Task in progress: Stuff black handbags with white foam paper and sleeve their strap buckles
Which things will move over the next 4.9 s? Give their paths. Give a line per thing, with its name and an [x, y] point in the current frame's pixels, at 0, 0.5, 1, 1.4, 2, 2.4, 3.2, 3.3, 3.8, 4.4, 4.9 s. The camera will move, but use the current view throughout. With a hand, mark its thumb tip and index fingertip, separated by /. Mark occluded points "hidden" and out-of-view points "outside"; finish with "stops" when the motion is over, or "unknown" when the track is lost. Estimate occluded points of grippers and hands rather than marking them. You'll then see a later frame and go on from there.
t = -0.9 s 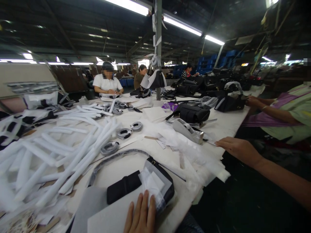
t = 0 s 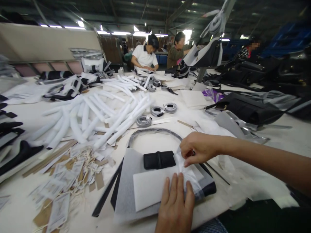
black handbag wrapped in white foam paper: [161, 178] [160, 176] [161, 177] [162, 184] [162, 187] [163, 193] [163, 197] [163, 197] [161, 195] [162, 176] [163, 175]
strip of clear tape: [190, 171] [185, 171] [185, 172] [186, 176] [186, 179] [189, 183] [192, 195] [192, 195] [190, 195] [189, 171] [189, 168]
left hand: [190, 197]/[189, 184] [185, 194]/[189, 185] [185, 197]/[189, 187] [188, 208]/[192, 196] [189, 212]/[192, 201] [188, 220]/[192, 208] [191, 232]/[195, 214] outside/[195, 214] [188, 229]/[193, 208] [189, 197]/[189, 181] [155, 207]/[163, 187]
right hand: [185, 166]/[190, 162] [177, 163]/[178, 157] [178, 163]/[177, 155] [177, 163]/[176, 159] [176, 163]/[176, 160] [179, 163]/[178, 166] [188, 187]/[171, 163] [187, 186]/[171, 164] [183, 180]/[167, 162] [172, 154]/[165, 145] [182, 184]/[172, 169]

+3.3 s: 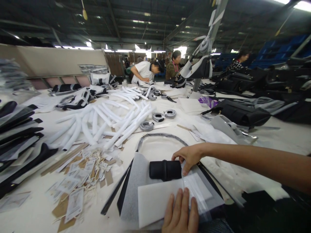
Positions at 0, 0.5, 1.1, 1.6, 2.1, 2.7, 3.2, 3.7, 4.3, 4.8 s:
black handbag wrapped in white foam paper: [167, 187] [165, 186] [165, 170] [165, 167] [165, 164] [160, 157] [157, 153] [155, 149] [168, 146] [193, 167]
strip of clear tape: [191, 185] [190, 185] [188, 164] [188, 161] [188, 159] [182, 143] [174, 138] [167, 133] [190, 130] hidden
left hand: [190, 213]/[194, 200] [188, 210]/[192, 195] [188, 185]/[188, 173] [160, 192]/[166, 176] [143, 188]/[153, 176] [144, 183]/[156, 172] unknown
right hand: [187, 178]/[173, 162] [183, 173]/[169, 161] [173, 152]/[166, 145] [183, 177]/[174, 164] [187, 196]/[180, 192] [176, 196]/[175, 194] [174, 198]/[168, 183] [182, 181]/[182, 161] [171, 172]/[165, 162] [175, 143]/[173, 144]

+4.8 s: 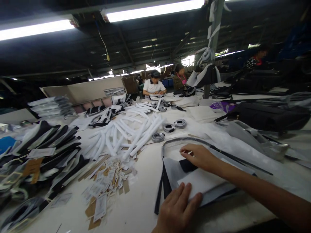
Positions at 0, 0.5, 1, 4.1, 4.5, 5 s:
strip of clear tape: hidden [176, 154] [175, 144] hidden [178, 168] [182, 172]
right hand: [182, 153]/[181, 154] [172, 147]/[174, 147] [173, 145]/[171, 144] [178, 162]/[176, 163] [190, 179]/[184, 179] [197, 188]/[189, 188]

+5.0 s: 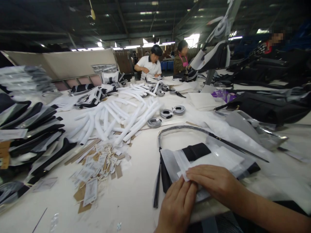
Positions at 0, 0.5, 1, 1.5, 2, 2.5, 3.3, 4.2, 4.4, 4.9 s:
left hand: [192, 197]/[196, 184] [187, 197]/[189, 186] [192, 200]/[198, 186] [192, 201]/[201, 188] [194, 201]/[200, 188] [195, 202]/[200, 189] [185, 200]/[195, 188] [184, 197]/[194, 187] [186, 200]/[194, 188] [182, 199]/[187, 190]
right hand: [198, 180]/[189, 178] [210, 196]/[197, 191] [215, 209]/[203, 204] [193, 175]/[187, 167] [179, 155]/[175, 155] [187, 155]/[178, 151] [221, 212]/[211, 204] outside outside/[202, 229] [195, 182]/[184, 185]

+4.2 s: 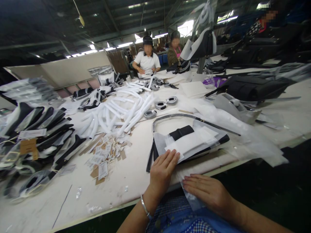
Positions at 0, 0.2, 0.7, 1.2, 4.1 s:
left hand: [173, 163]/[179, 155] [174, 165]/[179, 155] [171, 164]/[174, 158] [169, 163]/[173, 156] [166, 163]/[175, 156]
right hand: [197, 192]/[185, 188] [191, 180]/[182, 177] [180, 151]/[172, 155] [172, 149]/[172, 147] [279, 126]/[272, 127]

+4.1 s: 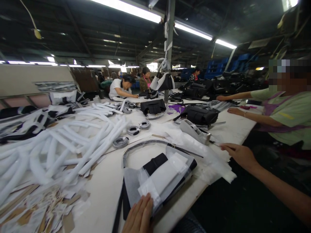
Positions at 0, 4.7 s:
strip of clear tape: [217, 145] [148, 186]
right hand: [223, 146]/[219, 147] [140, 187]/[135, 171]

